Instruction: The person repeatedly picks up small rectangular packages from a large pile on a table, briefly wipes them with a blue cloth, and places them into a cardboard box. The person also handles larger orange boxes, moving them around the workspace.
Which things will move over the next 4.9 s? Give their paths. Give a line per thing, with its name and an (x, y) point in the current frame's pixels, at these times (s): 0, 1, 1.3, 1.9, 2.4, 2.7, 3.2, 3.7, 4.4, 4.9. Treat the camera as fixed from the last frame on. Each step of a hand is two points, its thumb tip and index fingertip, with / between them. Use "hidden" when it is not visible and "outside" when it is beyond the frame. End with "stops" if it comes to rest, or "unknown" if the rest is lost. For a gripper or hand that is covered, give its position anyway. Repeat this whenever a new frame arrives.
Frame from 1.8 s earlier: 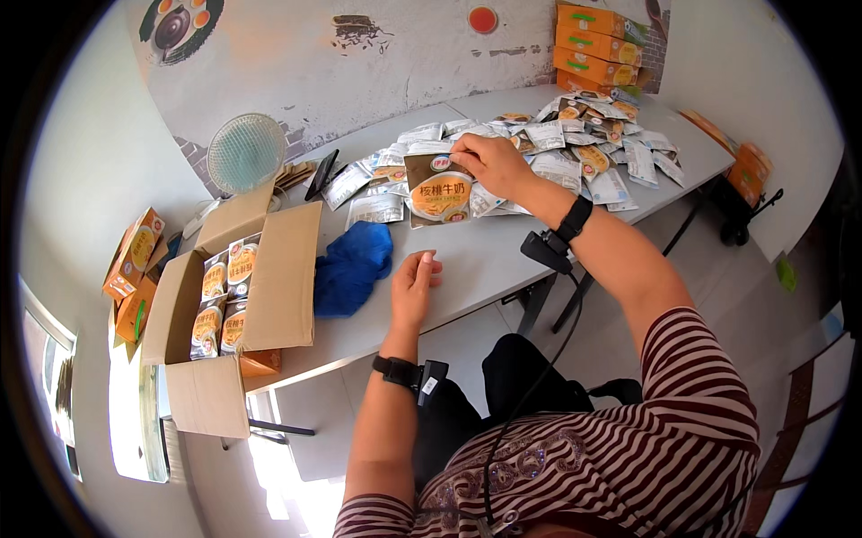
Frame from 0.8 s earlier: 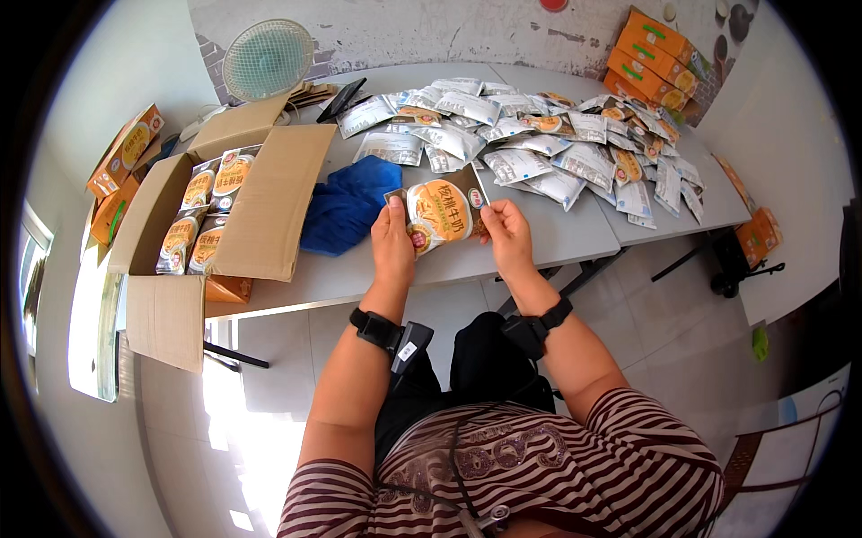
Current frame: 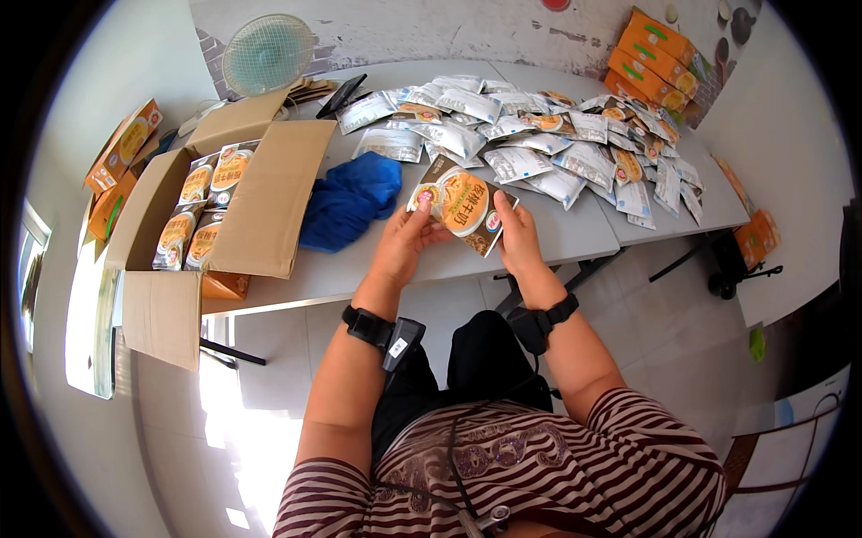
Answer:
brown and orange walnut milk pouch: (462, 204) (436, 218) (445, 205) (452, 197) (457, 198) (437, 202) (196, 168) (203, 231) stops
orange carton filled with pouches: (206, 215) (206, 215) (206, 215) (206, 215) (206, 215) (206, 215) (206, 215) (206, 215) (206, 215) (212, 195)
left hand: (419, 199)/(440, 200) (401, 197)/(414, 191) (434, 208)/(439, 196) (453, 224)/(449, 199) (454, 219)/(448, 194) (433, 208)/(428, 185) (193, 165)/(192, 147) (204, 228)/(203, 221) (252, 314)/(222, 304) (232, 252)/(216, 214)
right hand: (499, 195)/(484, 201) (459, 240)/(456, 228) (464, 231)/(462, 217) (474, 222)/(470, 207) (474, 223)/(471, 208) (483, 216)/(469, 210) (484, 215)/(468, 216) (480, 214)/(466, 216) (479, 222)/(467, 222) (467, 224)/(456, 224)

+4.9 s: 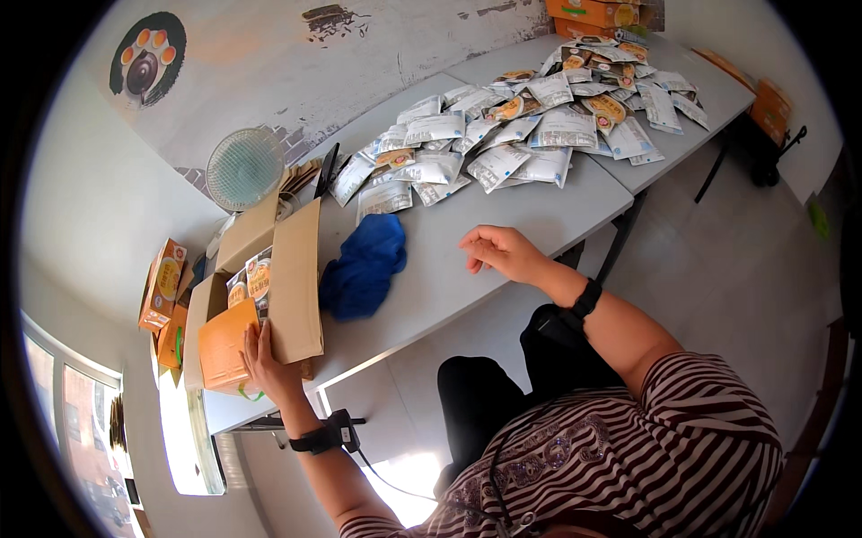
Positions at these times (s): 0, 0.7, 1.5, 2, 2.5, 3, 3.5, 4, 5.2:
orange carton filled with pouches: (253, 307) (263, 342) (258, 351) (257, 334) (252, 341) stops
blue cloth: (364, 266) (364, 266) (364, 266) (361, 273) (383, 268) (425, 237) (469, 235) (476, 223) (458, 228)
left hand: (288, 346)/(261, 323) (246, 429)/(241, 418) (228, 425)/(214, 415) (249, 401)/(219, 395) (344, 284)/(350, 265) (356, 249)/(379, 247) (417, 242)/(432, 244) (420, 235)/(427, 237) (449, 271)/(457, 259)
right hand: (470, 247)/(463, 250) (413, 263)/(411, 266) (304, 302)/(270, 284) (384, 279)/(357, 270) (376, 329)/(358, 299) (402, 303)/(384, 292) (406, 254)/(401, 236) (434, 297)/(431, 235) (474, 264)/(423, 247)

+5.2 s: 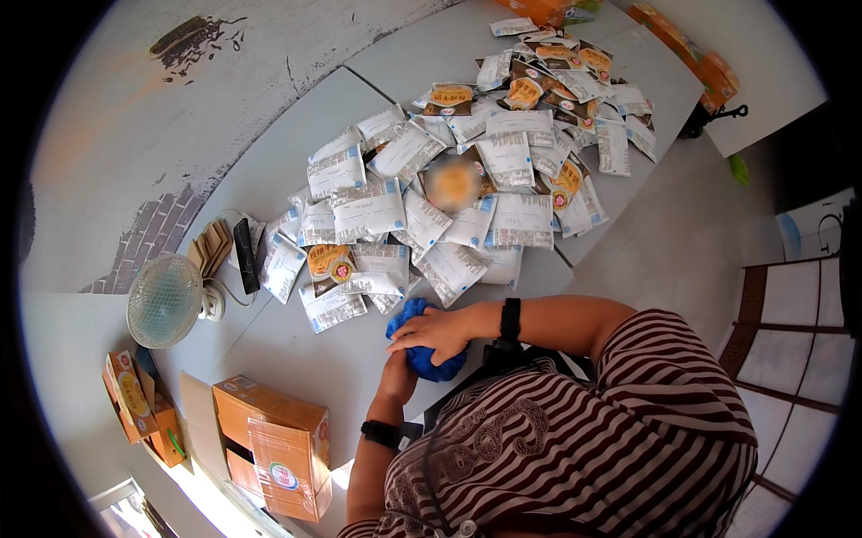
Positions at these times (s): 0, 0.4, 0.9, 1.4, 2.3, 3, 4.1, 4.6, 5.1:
orange carton filled with pouches: (267, 447) (267, 447) (267, 447) (265, 444) (277, 436) (280, 484) outside (263, 537) (257, 532)
blue cloth: (426, 342) (421, 342) (407, 352) (411, 331) stops
left hand: (415, 354)/(417, 336) (380, 369)/(377, 357) (258, 479)/(252, 469) (239, 493)/(242, 482) (268, 461)/(258, 462) (290, 520)/(295, 503) outside outside outside
right hand: (440, 357)/(391, 349) (428, 359)/(391, 347) (406, 344)/(390, 313) (302, 401)/(292, 364) (291, 387)/(281, 371) (259, 448)/(254, 434) (236, 513)/(234, 495) (134, 421)/(149, 401) (151, 398)/(162, 391)

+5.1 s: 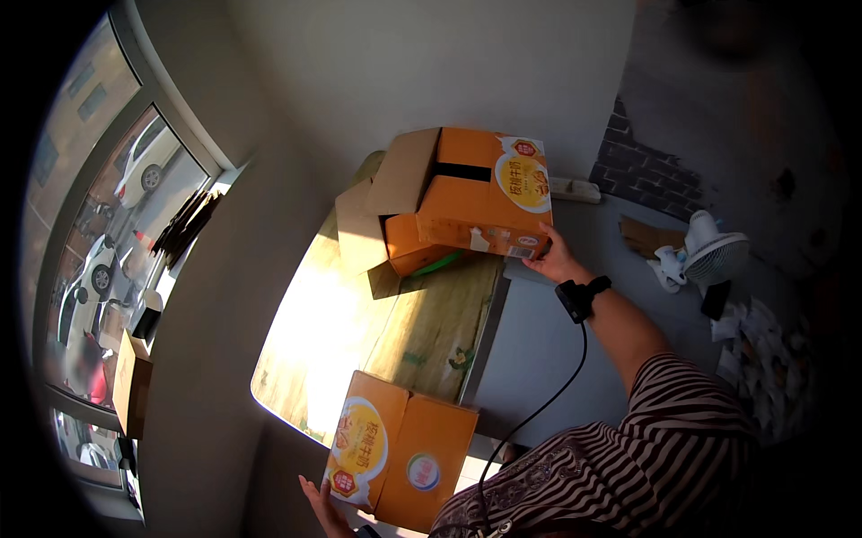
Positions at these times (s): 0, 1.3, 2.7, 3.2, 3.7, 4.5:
empty orange carton with printed flap: (474, 191) (610, 339) (652, 279) stops
empty orange carton with green handle: (411, 247) (437, 213) (687, 386) (731, 380) (753, 402) (748, 435)
left hand: (319, 476)/(306, 470) (359, 247)/(371, 247) (563, 452)/(565, 426) (630, 440)/(625, 418) (683, 468)/(671, 452) (664, 488)/(661, 478)
right hand: (548, 225)/(538, 233) (664, 405)/(656, 400) (727, 403)/(714, 402) (765, 386)/(750, 386) (770, 401)/(757, 403) (776, 424)/(767, 424)

